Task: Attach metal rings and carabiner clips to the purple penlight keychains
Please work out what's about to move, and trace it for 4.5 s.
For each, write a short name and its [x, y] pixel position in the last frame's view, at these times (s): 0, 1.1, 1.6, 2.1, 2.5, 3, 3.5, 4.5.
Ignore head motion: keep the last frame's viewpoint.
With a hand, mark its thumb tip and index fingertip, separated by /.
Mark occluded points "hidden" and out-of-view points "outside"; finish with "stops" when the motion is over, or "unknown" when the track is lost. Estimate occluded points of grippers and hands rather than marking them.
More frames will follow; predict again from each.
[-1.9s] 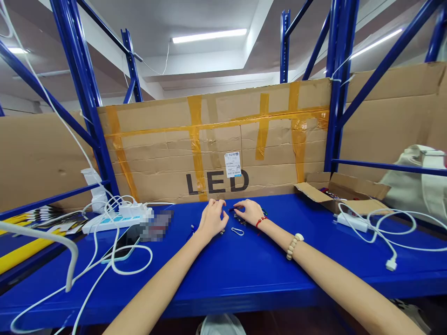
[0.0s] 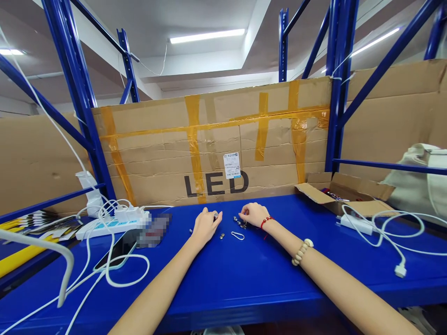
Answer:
left hand: [221, 212]/[217, 223] [220, 212]/[216, 223] [221, 217]/[218, 228] [222, 220]/[219, 228] [221, 221]/[219, 227] [218, 223]/[220, 228] [219, 218]/[217, 225] [219, 216]/[218, 226]
right hand: [241, 214]/[243, 218] [227, 225]/[230, 225] [226, 234]/[226, 233] [224, 217]/[222, 216] [221, 219]/[221, 221] [220, 224]/[221, 224] [221, 220]/[222, 218] [223, 230]/[225, 231]

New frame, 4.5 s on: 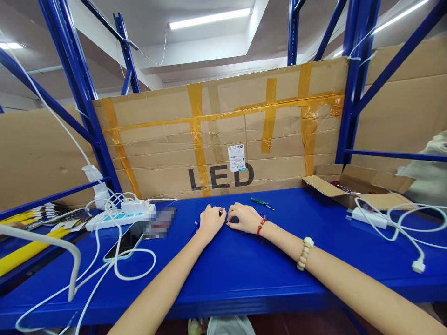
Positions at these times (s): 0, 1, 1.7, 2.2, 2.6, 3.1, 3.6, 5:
small metal ring cap: hidden hidden hidden hidden hidden hidden [250, 204] [237, 194]
left hand: [224, 209]/[223, 219] [218, 204]/[219, 213] [223, 204]/[222, 213] [223, 206]/[223, 215] [224, 207]/[222, 217] [226, 212]/[226, 218] [230, 209]/[225, 221] [230, 205]/[230, 208]
right hand: [228, 223]/[230, 224] [226, 216]/[221, 208] [224, 229]/[224, 228] [227, 226]/[227, 226] [229, 209]/[229, 210] [225, 210]/[225, 214] [249, 204]/[252, 205] [237, 193]/[235, 193]

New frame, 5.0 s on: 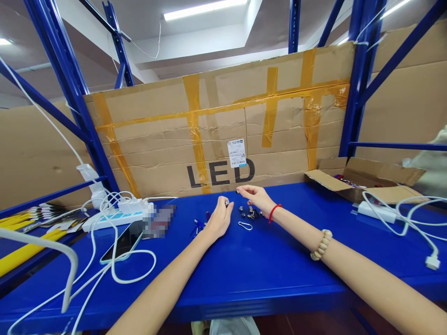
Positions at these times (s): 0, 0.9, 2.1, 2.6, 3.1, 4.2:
purple penlight: [227, 204] [234, 203] [239, 210] [236, 202] [235, 203] [236, 209]
small metal ring cap: [238, 191] [239, 199] [242, 209] [239, 202] [238, 201] [239, 208]
left hand: [231, 202]/[231, 206] [236, 205]/[240, 204] [238, 213]/[243, 210] [233, 206]/[238, 201] [234, 206]/[239, 200] [239, 211]/[242, 211]
right hand: [238, 189]/[235, 189] [239, 198]/[238, 199] [239, 209]/[246, 220] [236, 203]/[240, 206] [239, 204]/[237, 201] [240, 209]/[241, 208]

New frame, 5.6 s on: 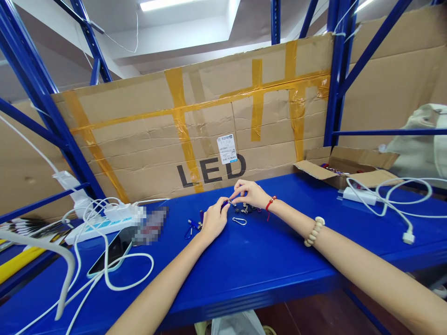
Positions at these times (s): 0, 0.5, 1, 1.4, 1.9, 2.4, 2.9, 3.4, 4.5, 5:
right hand: [231, 203]/[230, 199] [231, 204]/[232, 202] [231, 206]/[232, 204] [229, 202]/[232, 203] [243, 203]/[245, 201] [234, 205]/[231, 204] [234, 207]/[233, 208] [235, 209]/[233, 207] stops

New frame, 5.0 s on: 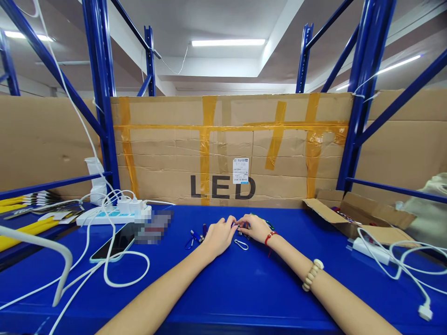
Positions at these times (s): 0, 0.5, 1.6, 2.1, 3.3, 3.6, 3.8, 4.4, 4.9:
purple penlight: [236, 224] [235, 224] [236, 223] [235, 224] [245, 228] hidden hidden hidden hidden
left hand: [236, 226]/[235, 223] [236, 225]/[234, 221] [237, 226]/[235, 222] [236, 227]/[235, 223] [244, 234]/[241, 230] [248, 238]/[245, 234] [248, 238]/[246, 234] [243, 232]/[242, 226] [241, 232]/[243, 228]
right hand: [239, 229]/[235, 225] [243, 221]/[235, 215] [241, 224]/[235, 220] [239, 228]/[235, 224] [244, 230]/[237, 225] [246, 230]/[236, 226] stops

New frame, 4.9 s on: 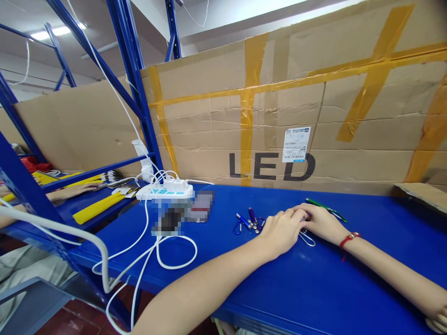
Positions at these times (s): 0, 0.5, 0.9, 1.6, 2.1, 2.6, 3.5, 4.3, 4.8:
purple penlight: hidden [292, 224] [286, 225] [287, 212] [289, 215] [288, 213] hidden hidden hidden
left hand: [306, 224]/[305, 218] [296, 228]/[303, 223] [294, 233]/[298, 229] [290, 214]/[289, 210] [294, 217]/[291, 211] [294, 218]/[291, 214] unknown
right hand: [296, 219]/[290, 217] [296, 214]/[292, 212] [302, 210]/[297, 208] [292, 216]/[292, 218] [295, 218]/[298, 220] [292, 212]/[291, 210] [295, 209]/[294, 210] [293, 203]/[292, 204] [294, 202]/[292, 203]

